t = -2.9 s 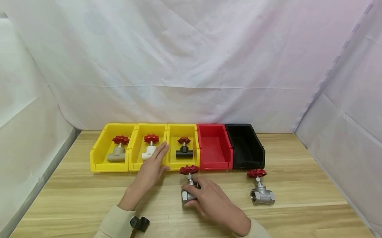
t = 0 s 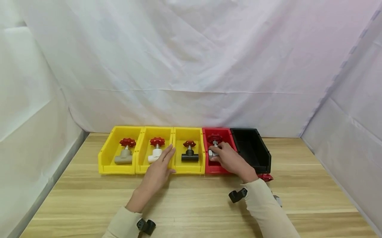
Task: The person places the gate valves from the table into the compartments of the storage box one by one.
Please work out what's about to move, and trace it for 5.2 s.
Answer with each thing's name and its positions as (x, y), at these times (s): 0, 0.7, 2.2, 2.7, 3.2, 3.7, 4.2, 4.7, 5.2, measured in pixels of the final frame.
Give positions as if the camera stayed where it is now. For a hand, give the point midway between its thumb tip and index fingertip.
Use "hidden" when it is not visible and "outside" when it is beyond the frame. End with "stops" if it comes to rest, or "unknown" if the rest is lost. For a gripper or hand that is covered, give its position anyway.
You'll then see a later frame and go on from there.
silver metal gate valve with red handwheel: (268, 183) (268, 183) (268, 183) (268, 183) (268, 183) (268, 183) (268, 183) (268, 183) (269, 196)
right hand: (209, 156) (208, 157) (208, 157) (208, 158) (216, 161) (232, 171) (252, 186) (265, 197) (262, 202)

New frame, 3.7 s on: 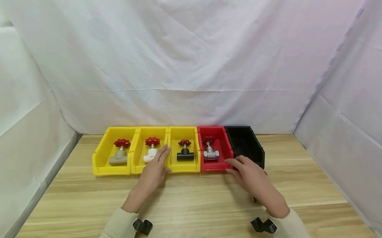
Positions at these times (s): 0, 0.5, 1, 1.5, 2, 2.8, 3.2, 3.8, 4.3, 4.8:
silver metal gate valve with red handwheel: (261, 181) (261, 181) (261, 181) (260, 188) (260, 188) (260, 188) (259, 188) (259, 185) (257, 175) (255, 164)
right hand: (227, 168) (246, 182) (260, 192) (257, 197) (256, 199) (256, 198) (256, 199) (256, 196) (254, 186) (253, 175)

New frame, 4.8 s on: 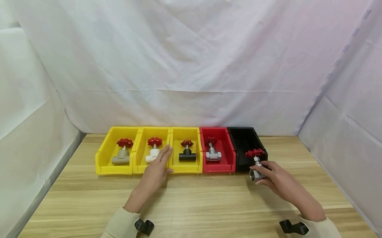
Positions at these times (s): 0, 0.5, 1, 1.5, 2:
silver metal gate valve with red handwheel: (258, 166) (254, 158) (251, 151) (247, 147) (243, 147)
right hand: (255, 177) (253, 168) (249, 160) (244, 156) (241, 156)

